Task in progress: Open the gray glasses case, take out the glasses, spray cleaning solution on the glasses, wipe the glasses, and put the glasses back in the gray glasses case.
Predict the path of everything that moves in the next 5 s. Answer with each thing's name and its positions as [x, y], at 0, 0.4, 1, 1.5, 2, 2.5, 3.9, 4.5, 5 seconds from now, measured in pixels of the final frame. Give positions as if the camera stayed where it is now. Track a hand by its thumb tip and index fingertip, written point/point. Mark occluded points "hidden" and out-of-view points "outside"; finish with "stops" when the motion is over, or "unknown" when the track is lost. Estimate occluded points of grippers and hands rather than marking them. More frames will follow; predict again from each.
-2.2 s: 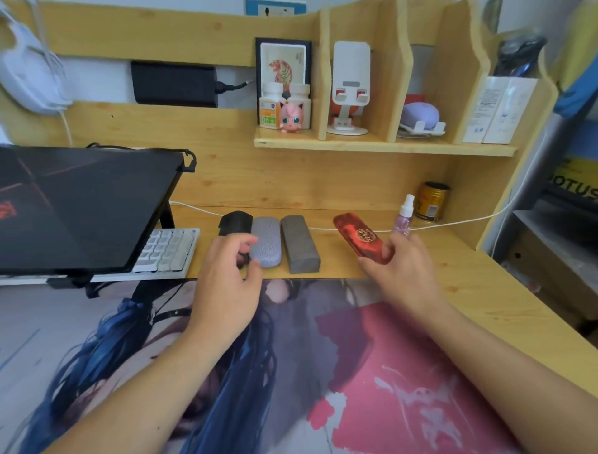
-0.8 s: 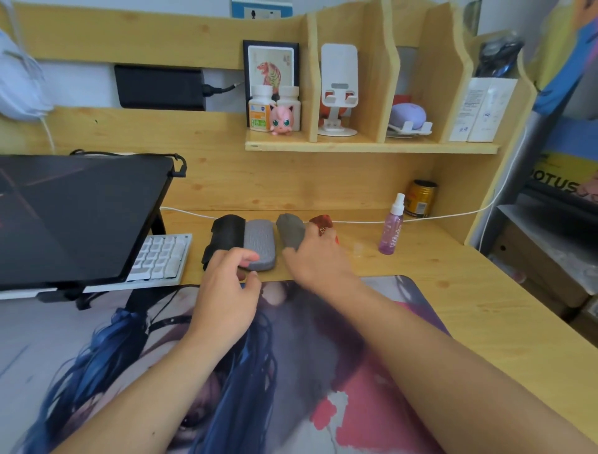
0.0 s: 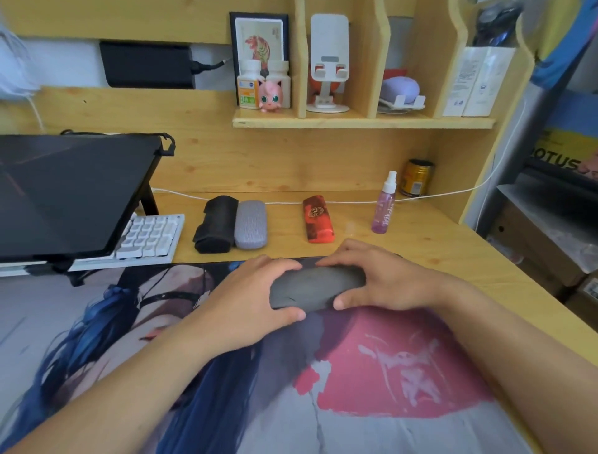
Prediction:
gray boxy glasses case: [316, 287] [328, 298] [322, 303] [329, 304] [306, 288] [306, 288] [306, 288] [306, 288] [308, 281]
clear-framed glasses: hidden [326, 293] [325, 301] [338, 268] [330, 277] [324, 250] [337, 244] [412, 249] [406, 251]
left hand: [308, 312]/[304, 259] [310, 316]/[296, 232] [304, 325]/[307, 271] [305, 327]/[304, 269] [284, 261]/[297, 247] [299, 266]/[306, 271] [286, 271]/[303, 266] [282, 270]/[284, 257] [273, 315]/[276, 253]
right hand: [332, 304]/[315, 262] [346, 248]/[372, 272] [330, 286]/[330, 290] [338, 263]/[337, 267] [335, 272]/[327, 275] [329, 256]/[314, 247] [396, 250]/[383, 263] [459, 268]/[448, 270] [349, 250]/[347, 252]

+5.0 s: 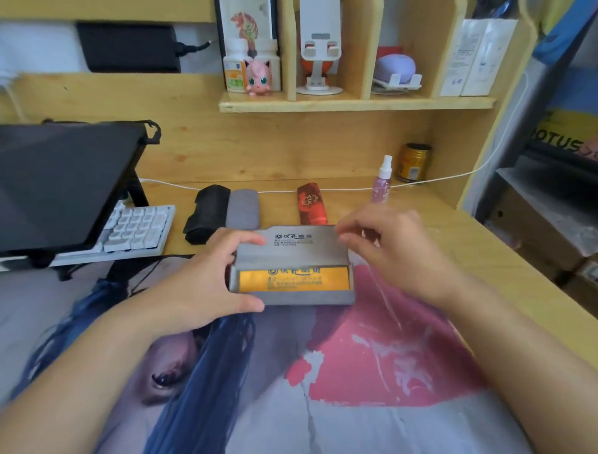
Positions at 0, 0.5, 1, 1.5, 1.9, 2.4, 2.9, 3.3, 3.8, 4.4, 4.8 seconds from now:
gray boxy glasses case: [292, 271] [264, 271] [262, 267] [253, 269] stops
yellow cleaning cloth: [293, 279] [271, 277] [307, 215] [321, 238] [306, 272] [254, 312] [281, 327] [268, 327] [276, 329] [282, 234] [278, 301]
left hand: [264, 305]/[266, 242] [264, 303]/[262, 237] [246, 282]/[238, 245] [270, 257]/[266, 238] [274, 246]/[280, 211] [267, 276]/[262, 289] [245, 314]/[249, 300] [253, 297]/[247, 297] [254, 289]/[247, 301] [180, 186]/[178, 186] [216, 262]/[217, 253]
right hand: [341, 237]/[339, 240] [305, 259]/[300, 267] [317, 191]/[324, 200] [331, 211]/[339, 218] [303, 242]/[305, 249] [267, 300]/[272, 262] [291, 300]/[283, 308] [273, 296]/[271, 290] [272, 290]/[269, 293] [338, 180]/[343, 183] [404, 225]/[389, 207]

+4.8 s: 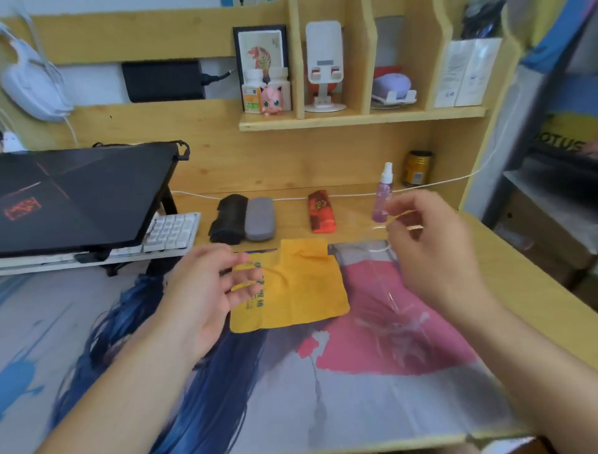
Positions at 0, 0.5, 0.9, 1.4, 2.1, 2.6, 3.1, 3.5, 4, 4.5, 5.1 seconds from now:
clear-framed glasses: [391, 239] [393, 236] [378, 224] [305, 228] [289, 215] [291, 215] [297, 218] [302, 219] [285, 199] [288, 207] [303, 230]
purple spray bottle: [383, 194] [383, 194] [383, 194] [385, 193] [358, 226] [356, 209] [350, 210] [317, 228] [317, 227] [344, 208] [438, 196]
left hand: [239, 255]/[240, 247] [341, 235]/[373, 236] [337, 206]/[348, 206] [264, 222]/[274, 218] [250, 215]/[257, 208] [249, 219]/[255, 209] [254, 221]/[260, 213] [261, 220]/[268, 212] [246, 225]/[252, 222] [250, 229]/[255, 229] [257, 223]/[263, 218]
right hand: [397, 221]/[383, 206] [446, 258]/[428, 251] [436, 209]/[430, 221] [384, 186]/[399, 148] [351, 218]/[316, 175] [348, 223]/[334, 182] [340, 217]/[334, 179] [312, 243]/[296, 204] [313, 241]/[304, 189] [338, 222]/[334, 176] [422, 193]/[434, 183]

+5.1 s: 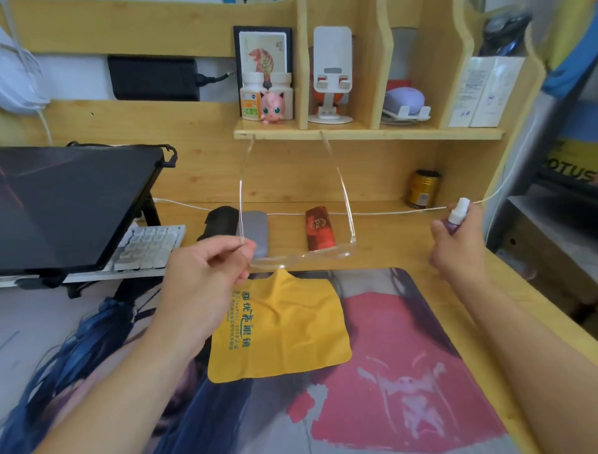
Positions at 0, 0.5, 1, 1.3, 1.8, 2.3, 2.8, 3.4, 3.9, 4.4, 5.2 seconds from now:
clear-framed glasses: [301, 259] [302, 259] [284, 233] [267, 252] [282, 264] [282, 279] [331, 339] [327, 340] [326, 335] [333, 357] [326, 356]
yellow cleaning cloth: [280, 327] [280, 327] [280, 327] [280, 327] [280, 327] [320, 298] [348, 272] [317, 296] [301, 310] [309, 332] [305, 333]
purple spray bottle: [453, 225] [444, 232] stops
left hand: [247, 247]/[255, 242] [246, 244]/[258, 236] [224, 211]/[236, 202] [204, 231]/[214, 222] [218, 237]/[227, 231] [224, 240]/[235, 236] [281, 275]/[292, 276] [282, 275]/[292, 271] [276, 270]/[287, 266] [294, 285]/[304, 281] [290, 280]/[303, 281]
right hand: [433, 219]/[447, 209] [376, 228]/[372, 218] [361, 221]/[350, 248] [347, 322]/[371, 328] [337, 324]/[372, 331] [366, 254]/[366, 257] [349, 213]/[340, 219] [320, 269]/[301, 255] [307, 277]/[295, 270] [285, 325]/[288, 318] [291, 305]/[285, 320]

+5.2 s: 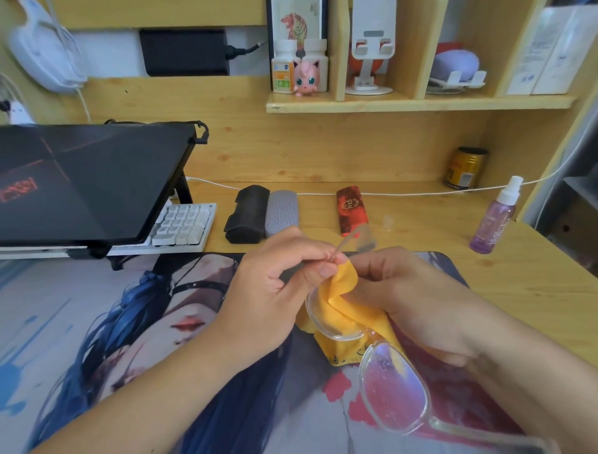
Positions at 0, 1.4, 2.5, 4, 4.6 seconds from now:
clear-framed glasses: [368, 339] [369, 359] [358, 325] [344, 352] [347, 357]
yellow cleaning cloth: [344, 314] [347, 347] [355, 306] [329, 330] [324, 332]
left hand: [329, 259]/[344, 260] [343, 271]/[352, 268] [315, 244]/[329, 243] [325, 257]/[336, 261] [329, 262]/[339, 264]
right hand: [330, 284]/[322, 300] [332, 340]/[308, 335] [330, 261]/[320, 269] [333, 340]/[314, 325] [313, 333]/[308, 318]

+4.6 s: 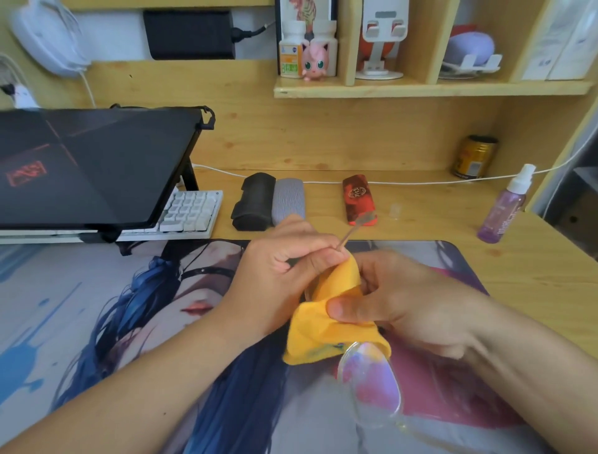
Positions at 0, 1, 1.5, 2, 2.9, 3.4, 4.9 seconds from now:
clear-framed glasses: [357, 341] [372, 326] [371, 362] [377, 332] [337, 274] [353, 283] [349, 302]
yellow cleaning cloth: [333, 316] [341, 288] [340, 329] [348, 292] [416, 219] [444, 268] [329, 334]
left hand: [340, 248]/[349, 250] [341, 243]/[352, 242] [350, 251]/[363, 252] [343, 241]/[353, 242] [284, 209]/[296, 209] [299, 212]/[307, 220] [311, 213]/[319, 224]
right hand: [323, 318]/[318, 302] [328, 276]/[324, 251] [331, 327]/[306, 285] [333, 280]/[326, 223] [425, 197]/[436, 190] [414, 216]/[426, 216] [344, 297]/[322, 300]

